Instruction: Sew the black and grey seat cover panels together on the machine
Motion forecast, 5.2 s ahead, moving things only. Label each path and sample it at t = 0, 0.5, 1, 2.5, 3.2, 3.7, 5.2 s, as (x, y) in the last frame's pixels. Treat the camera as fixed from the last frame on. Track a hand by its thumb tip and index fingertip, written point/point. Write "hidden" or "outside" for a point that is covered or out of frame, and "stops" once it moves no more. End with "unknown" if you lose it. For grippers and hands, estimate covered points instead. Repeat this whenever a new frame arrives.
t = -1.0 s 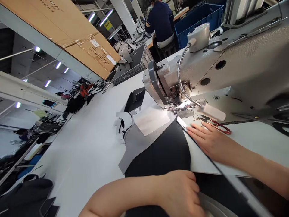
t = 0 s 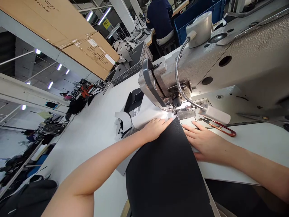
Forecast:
black and grey seat cover: (160, 160) (160, 156) (159, 156) (152, 154) (152, 148) (151, 149) (149, 145)
left hand: (160, 126)/(172, 120) (167, 128)/(174, 120) (172, 127)/(175, 119) (163, 130)/(173, 117) (168, 136)/(175, 117) (172, 127)/(175, 116) (158, 113)/(157, 118)
right hand: (186, 153)/(176, 139) (190, 148)/(176, 141) (188, 149)/(174, 139) (180, 170)/(166, 152) (179, 170)/(165, 153) (178, 167)/(164, 150) (180, 159)/(166, 149)

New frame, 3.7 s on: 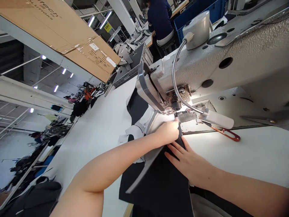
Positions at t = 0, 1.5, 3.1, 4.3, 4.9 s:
black and grey seat cover: (151, 154) (149, 149) (151, 132) (148, 129) (149, 128)
left hand: (173, 130)/(176, 118) (158, 116)/(157, 121) unknown
right hand: (179, 172)/(165, 154) (181, 164)/(167, 153) (179, 151)/(173, 146) (180, 164)/(180, 166) (180, 161)/(178, 164)

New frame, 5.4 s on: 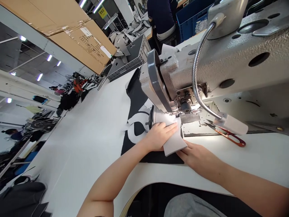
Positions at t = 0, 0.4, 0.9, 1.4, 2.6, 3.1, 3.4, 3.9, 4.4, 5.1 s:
black and grey seat cover: (147, 122) (147, 122) (147, 122) (146, 116) (143, 109) (142, 108) (141, 102) (141, 97) stops
left hand: (170, 142)/(177, 129) (172, 140)/(177, 128) (174, 142)/(180, 130) (172, 132)/(178, 122) (172, 131)/(176, 132) (175, 135)/(177, 130) (173, 125)/(176, 123) (171, 119)/(176, 118) (172, 120)/(176, 118) (160, 121)/(158, 110)
right hand: (185, 153)/(173, 151) (182, 148)/(178, 141) (184, 153)/(177, 152) (184, 148)/(176, 148) (185, 145)/(176, 141) (185, 138)/(180, 133) (184, 138)/(180, 132) (185, 134)/(182, 131) (183, 134)/(181, 132) (184, 141)/(182, 140)

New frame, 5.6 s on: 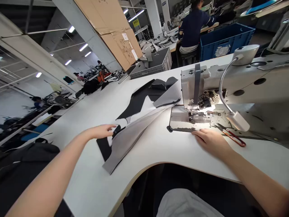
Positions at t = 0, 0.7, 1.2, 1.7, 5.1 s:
black and grey seat cover: (154, 108) (132, 137) (140, 141) (141, 139) (147, 137)
right hand: (197, 134)/(194, 135) (180, 133)/(173, 126) (194, 135)/(186, 129) (196, 134)/(186, 127) (217, 202)/(209, 182)

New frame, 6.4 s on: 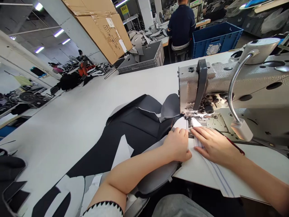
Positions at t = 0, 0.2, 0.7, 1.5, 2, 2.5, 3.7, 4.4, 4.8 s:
black and grey seat cover: (124, 154) (124, 154) (126, 149) (128, 149) (129, 149) (133, 150) (140, 154) (137, 154) (137, 152)
white fabric tape with blue stripes: (213, 163) (207, 161) (200, 158) (197, 155) (199, 157) (203, 159) (206, 161) (199, 158) (199, 158)
left hand: (189, 150)/(186, 134) (188, 151)/(186, 134) (178, 137)/(186, 126) (184, 142)/(186, 133) (189, 140)/(187, 130) (190, 159)/(190, 140) (190, 157)/(190, 144) (190, 143)/(188, 132) (187, 134)/(186, 130)
right hand: (195, 143)/(191, 131) (197, 137)/(189, 133) (188, 142)/(190, 124) (193, 129)/(188, 122) (192, 128)/(187, 123) (192, 135)/(186, 126) (197, 134)/(188, 128) (192, 131)/(188, 128) (192, 128)/(189, 124)

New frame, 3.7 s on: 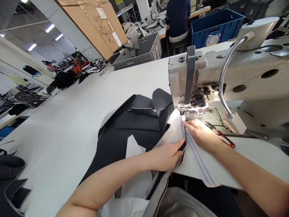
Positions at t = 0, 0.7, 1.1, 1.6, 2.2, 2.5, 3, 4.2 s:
black and grey seat cover: (133, 151) (131, 151) (132, 149) (131, 148) (133, 144) (134, 146) (115, 118) (121, 129)
white fabric tape with blue stripes: (199, 156) (192, 153) (191, 153) (191, 153) (193, 153) stops
left hand: (183, 152)/(184, 139) (183, 139)/(183, 128) (182, 130)/(181, 126) (181, 127)/(182, 127) (180, 119)/(180, 121) (160, 136)/(157, 126) (158, 81)/(154, 82) (167, 139)/(177, 125)
right hand: (192, 129)/(182, 123) (186, 126)/(183, 123) (187, 124)/(184, 119) (185, 122)/(185, 123) (183, 126)/(182, 117) (183, 126)/(183, 123) (159, 124)/(157, 127) unknown

